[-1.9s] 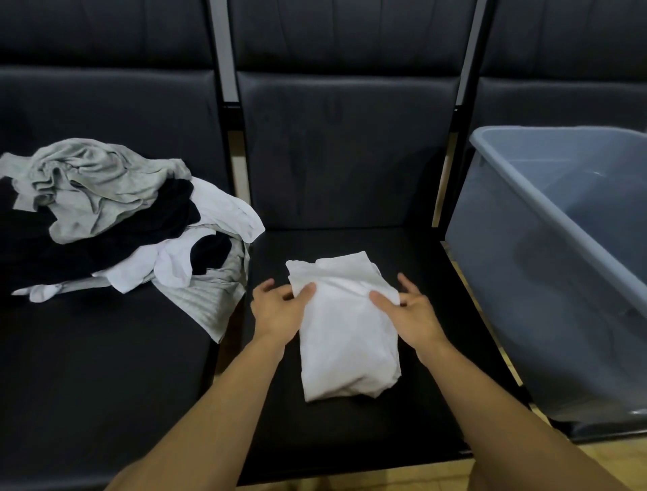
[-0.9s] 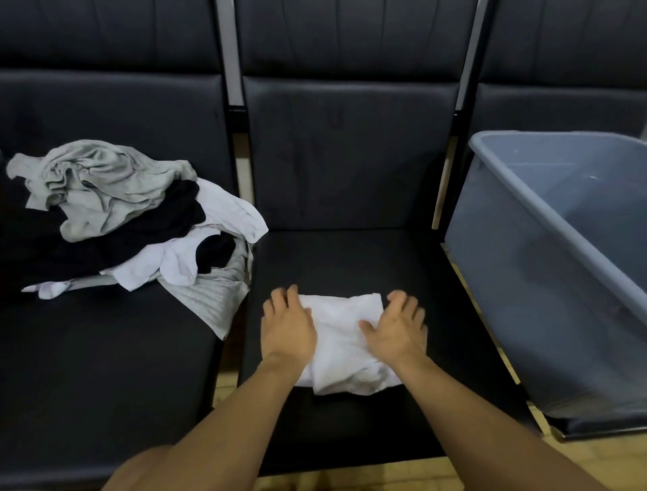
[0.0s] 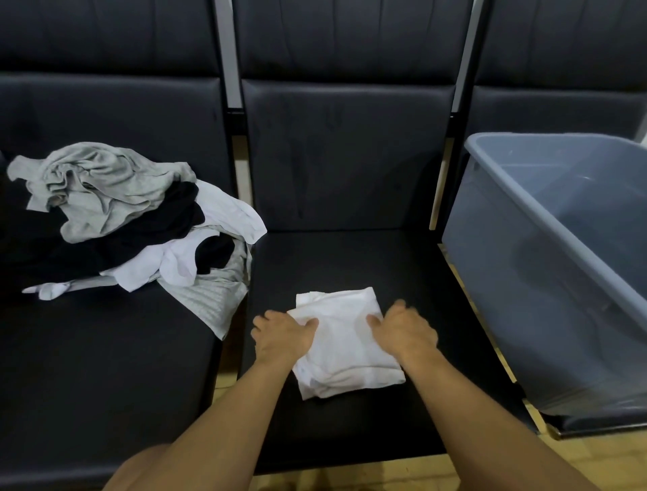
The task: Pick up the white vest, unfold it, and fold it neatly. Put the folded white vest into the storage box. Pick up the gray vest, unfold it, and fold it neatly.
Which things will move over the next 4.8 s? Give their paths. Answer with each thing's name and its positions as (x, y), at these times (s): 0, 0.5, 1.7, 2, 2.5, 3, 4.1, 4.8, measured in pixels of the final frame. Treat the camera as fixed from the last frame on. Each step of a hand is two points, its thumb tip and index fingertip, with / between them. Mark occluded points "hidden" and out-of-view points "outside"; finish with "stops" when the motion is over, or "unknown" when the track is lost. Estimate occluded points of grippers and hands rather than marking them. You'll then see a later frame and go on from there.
white vest: (344, 342) (352, 338) (625, 193) (576, 210) (565, 240) hidden hidden hidden
gray vest: (101, 187) (101, 187) (101, 187) (101, 187) (101, 187) (101, 187) (110, 204) (168, 229)
left hand: (314, 317)/(269, 313) (326, 326)/(311, 323) (592, 162)/(563, 157) (572, 165)/(547, 159) (531, 136)/(540, 143) (286, 237)/(291, 242) (242, 235)/(246, 236) (280, 311)/(285, 307)
right hand: (371, 314)/(399, 308) (364, 321)/(373, 326) outside (589, 176)/(599, 178) (591, 147)/(583, 161) (328, 228)/(321, 230) (267, 245)/(257, 261) (318, 321)/(319, 318)

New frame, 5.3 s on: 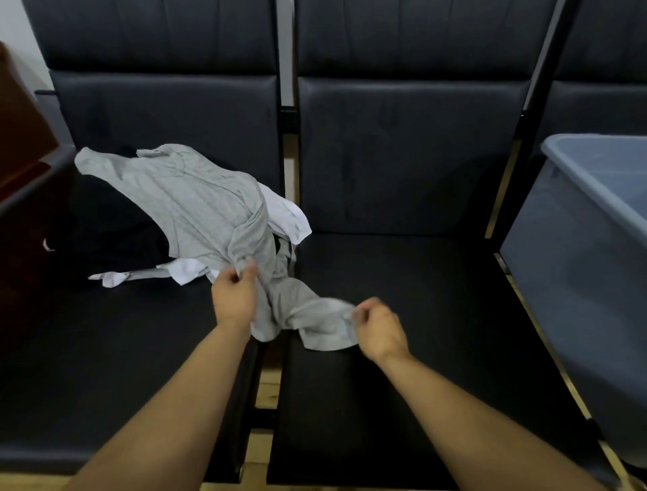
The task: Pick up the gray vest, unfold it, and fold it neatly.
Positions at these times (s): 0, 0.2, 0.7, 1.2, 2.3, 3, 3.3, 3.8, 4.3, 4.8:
gray vest: (222, 228) (257, 226) (474, 250) (574, 354) (553, 361) (527, 402) (518, 441) (456, 309) outside outside
left hand: (251, 264)/(252, 277) (242, 218)/(243, 229) (289, 137)/(305, 137) (373, 257)/(288, 236) (291, 179)/(264, 233) (288, 250)/(264, 229) (173, 280)/(166, 277) (268, 175)/(296, 160) outside (229, 343)/(260, 332)
right hand: (359, 311)/(356, 314) (445, 263)/(440, 259) outside outside outside outside outside (641, 171)/(616, 159) outside outside

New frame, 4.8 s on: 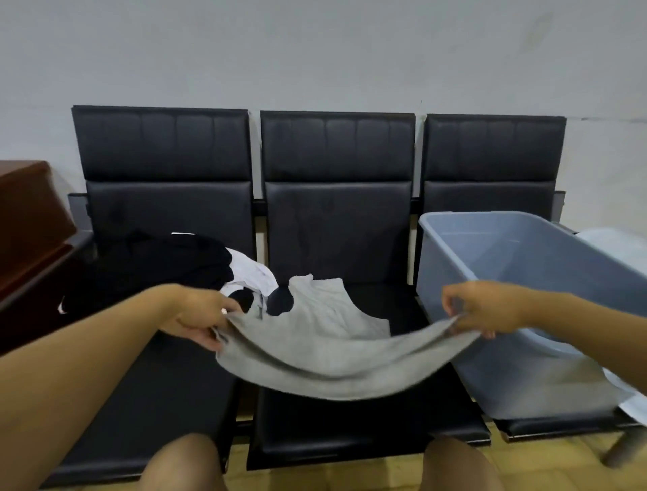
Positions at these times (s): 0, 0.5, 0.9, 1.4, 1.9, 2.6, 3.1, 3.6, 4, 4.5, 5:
gray vest: (334, 349) (326, 379) (324, 372) (326, 369) (332, 386) (328, 353) (331, 366) (329, 358) (338, 358) stops
left hand: (227, 337)/(245, 332) (179, 405)/(190, 417) (189, 415)/(205, 406) (234, 353)/(212, 365) (255, 346)/(241, 371) (242, 280)/(242, 303) (260, 294)/(255, 303) (347, 380)/(331, 371) (304, 359)/(325, 338) (286, 338)/(270, 352) (297, 333)/(289, 347)
right hand: (452, 329)/(454, 318) (471, 400)/(466, 404) (445, 363)/(464, 373) (427, 356)/(428, 356) (422, 357)/(432, 367) (400, 279)/(402, 287) (392, 302)/(400, 301) (327, 325)/(320, 316) (355, 338)/(368, 327) (370, 326)/(392, 343) (366, 342)/(386, 348)

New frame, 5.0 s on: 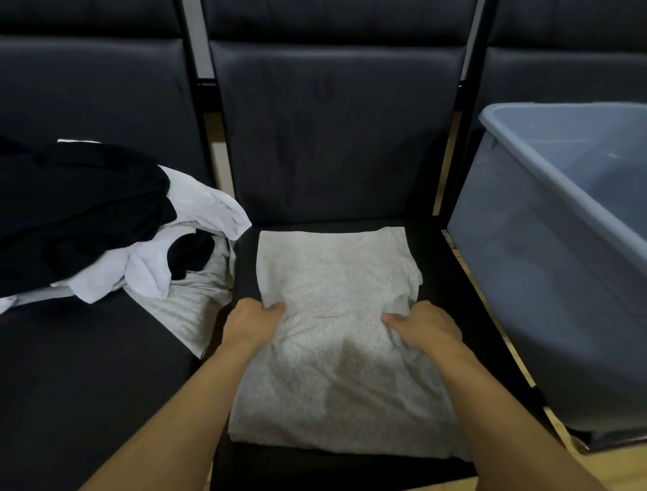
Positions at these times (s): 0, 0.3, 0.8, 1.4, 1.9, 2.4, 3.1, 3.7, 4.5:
gray vest: (342, 339) (341, 327) (341, 312) (341, 359) (334, 359) (340, 358) (343, 308) (340, 352) (342, 354)
left hand: (281, 302)/(269, 323) (270, 267)/(273, 281) (262, 263)/(263, 240) (308, 317)/(305, 318) (302, 333)/(294, 328) (325, 343)/(301, 344) (306, 278)/(307, 267) (326, 316)/(309, 287) (319, 330)/(311, 331)
right hand: (383, 312)/(409, 316) (398, 281)/(401, 296) (397, 273)/(413, 246) (374, 308)/(379, 292) (360, 335)/(359, 326) (352, 338)/(380, 346) (363, 294)/(378, 261) (346, 325)/(352, 290) (365, 334)/(380, 332)

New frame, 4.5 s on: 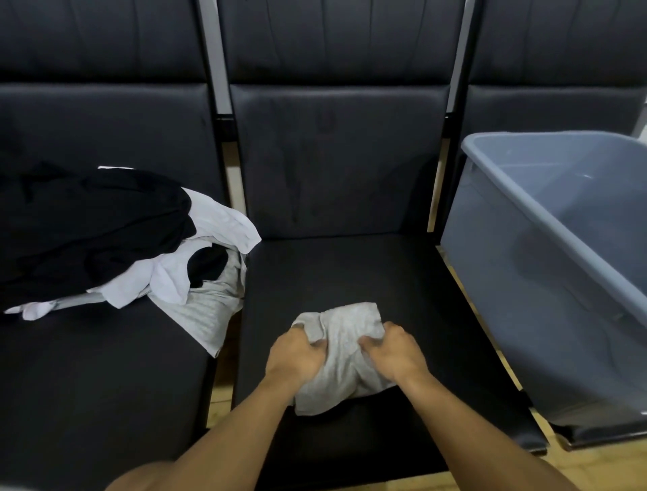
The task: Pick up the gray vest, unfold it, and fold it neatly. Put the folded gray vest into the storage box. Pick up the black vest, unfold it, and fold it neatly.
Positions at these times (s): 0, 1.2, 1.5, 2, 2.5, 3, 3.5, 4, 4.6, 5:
gray vest: (342, 356) (574, 220) (558, 241) hidden hidden hidden hidden hidden hidden hidden
black vest: (99, 228) (99, 228) (99, 228) (99, 228) (99, 228) (97, 228) (234, 328) (308, 350) (291, 346) (304, 350)
left hand: (321, 333)/(313, 335) (563, 171)/(521, 157) (564, 144)/(559, 139) (333, 189)/(340, 193) (159, 246)/(144, 236) (133, 210)/(134, 211) (364, 337)/(367, 331) (250, 337)/(215, 309) (214, 367)/(186, 372) (169, 354)/(167, 364)
right hand: (362, 337)/(376, 336) (591, 181)/(605, 188) (592, 165)/(592, 174) (380, 181)/(378, 185) (237, 248)/(231, 250) (251, 254)/(245, 255) (320, 293)/(308, 295) (398, 307)/(413, 319) (269, 313)/(281, 313) (259, 340)/(266, 323)

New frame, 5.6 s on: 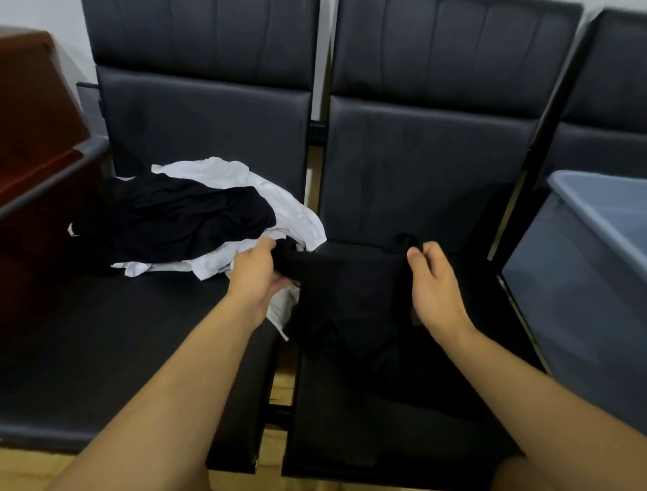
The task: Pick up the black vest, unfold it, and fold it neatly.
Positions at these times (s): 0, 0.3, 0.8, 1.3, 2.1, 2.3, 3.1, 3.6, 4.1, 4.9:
black vest: (359, 314) (376, 288) (376, 326) (437, 374) (400, 226) (397, 223) (430, 319) (390, 304) (367, 311) (378, 314)
left hand: (273, 245)/(288, 245) (314, 139)/(313, 141) (340, 98)/(344, 83) (512, 82)/(581, 51) (326, 151)/(323, 121) (314, 171)/(313, 167) outside outside (356, 54)/(336, 95) (351, 98)/(358, 118)
right hand: (411, 246)/(415, 269) (426, 208)/(455, 227) (491, 253)/(495, 245) (488, 186)/(460, 157) unknown

